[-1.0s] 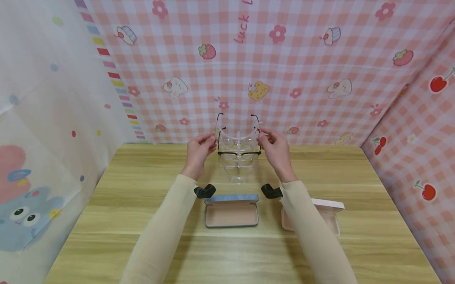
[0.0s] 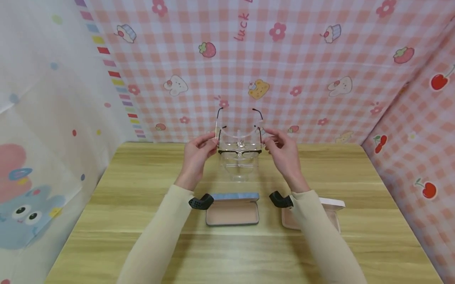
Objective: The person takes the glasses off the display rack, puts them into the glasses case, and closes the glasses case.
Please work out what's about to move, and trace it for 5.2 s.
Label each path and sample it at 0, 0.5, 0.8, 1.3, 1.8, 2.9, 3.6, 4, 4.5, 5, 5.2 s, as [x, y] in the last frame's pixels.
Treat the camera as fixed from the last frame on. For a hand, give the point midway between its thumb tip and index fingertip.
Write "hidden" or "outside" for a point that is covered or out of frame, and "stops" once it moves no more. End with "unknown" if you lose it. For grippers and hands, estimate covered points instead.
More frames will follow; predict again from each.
thin gold-framed glasses: [240, 143] [242, 152] [242, 157] [242, 164] [241, 168] [242, 176] [243, 178] [242, 179] stops
left hand: [216, 138] [215, 146] [216, 150] [215, 156] [215, 161] [216, 171] [216, 172] [217, 173] [217, 175] [217, 179] [217, 180]
right hand: [263, 134] [265, 142] [266, 146] [266, 153] [265, 159] [265, 174] [265, 178] stops

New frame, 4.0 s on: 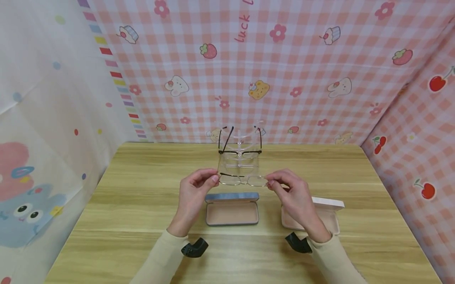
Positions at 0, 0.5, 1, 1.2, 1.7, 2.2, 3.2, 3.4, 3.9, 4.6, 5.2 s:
thin gold-framed glasses: [242, 179] [242, 180] [242, 181] [242, 181] [241, 182] [241, 183] [239, 186] [239, 187] [238, 193] [237, 202] [234, 208]
left hand: [217, 173] [217, 175] [218, 179] [217, 180] [217, 180] [217, 181] [217, 187] [217, 188] [215, 192] [215, 201] [214, 205]
right hand: [265, 179] [265, 180] [264, 180] [264, 181] [263, 181] [262, 181] [261, 183] [260, 184] [259, 192] [259, 201] [255, 207]

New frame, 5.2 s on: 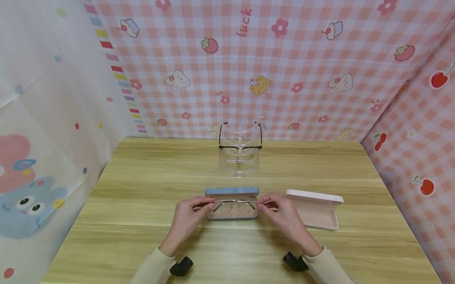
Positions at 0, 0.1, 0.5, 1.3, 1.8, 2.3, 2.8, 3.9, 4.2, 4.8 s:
left hand: [214, 200] [214, 201] [213, 201] [213, 202] [213, 202] [213, 201] [213, 202] [204, 198] [202, 191] [208, 186]
right hand: [255, 203] [255, 203] [253, 202] [252, 203] [251, 202] [251, 202] [250, 202] [258, 197] [261, 190] [253, 185]

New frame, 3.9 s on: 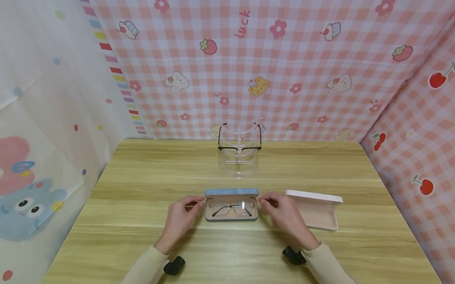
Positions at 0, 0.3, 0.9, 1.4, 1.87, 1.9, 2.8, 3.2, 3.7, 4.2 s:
left hand: [203, 199] [201, 192] [207, 186] [209, 188] [210, 189] [210, 189] [210, 193] [211, 197] [210, 201] [210, 203]
right hand: [258, 198] [260, 191] [252, 186] [249, 187] [249, 188] [249, 188] [249, 194] [249, 199] [249, 202] [249, 205]

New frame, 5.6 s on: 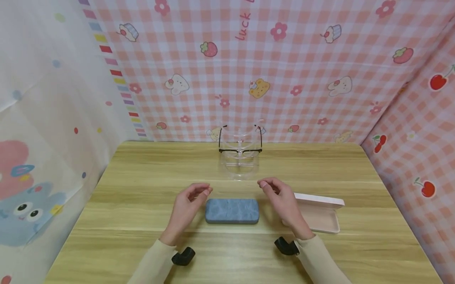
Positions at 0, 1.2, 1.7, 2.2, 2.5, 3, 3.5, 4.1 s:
black half-rim glasses: [240, 151] [240, 151] [240, 151] [240, 151] [240, 152] [240, 152] [240, 158] [241, 165]
left hand: [209, 186] [213, 151] [215, 144] [219, 142] [220, 143] [219, 143] [218, 149] [218, 155]
right hand: [257, 181] [265, 150] [265, 146] [261, 144] [260, 143] [261, 143] [261, 148] [262, 154]

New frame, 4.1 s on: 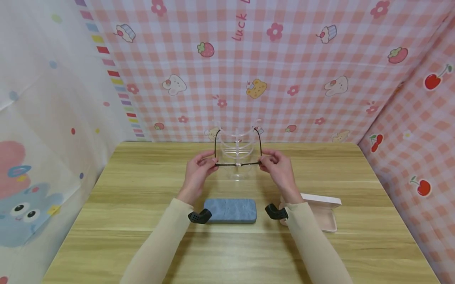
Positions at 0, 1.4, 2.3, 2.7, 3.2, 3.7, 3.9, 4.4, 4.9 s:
black half-rim glasses: [238, 165] [238, 181] stops
left hand: [215, 155] [213, 171] [212, 177] stops
right hand: [259, 154] [260, 169] [260, 174] [260, 176] [259, 179] [258, 180] [257, 181] stops

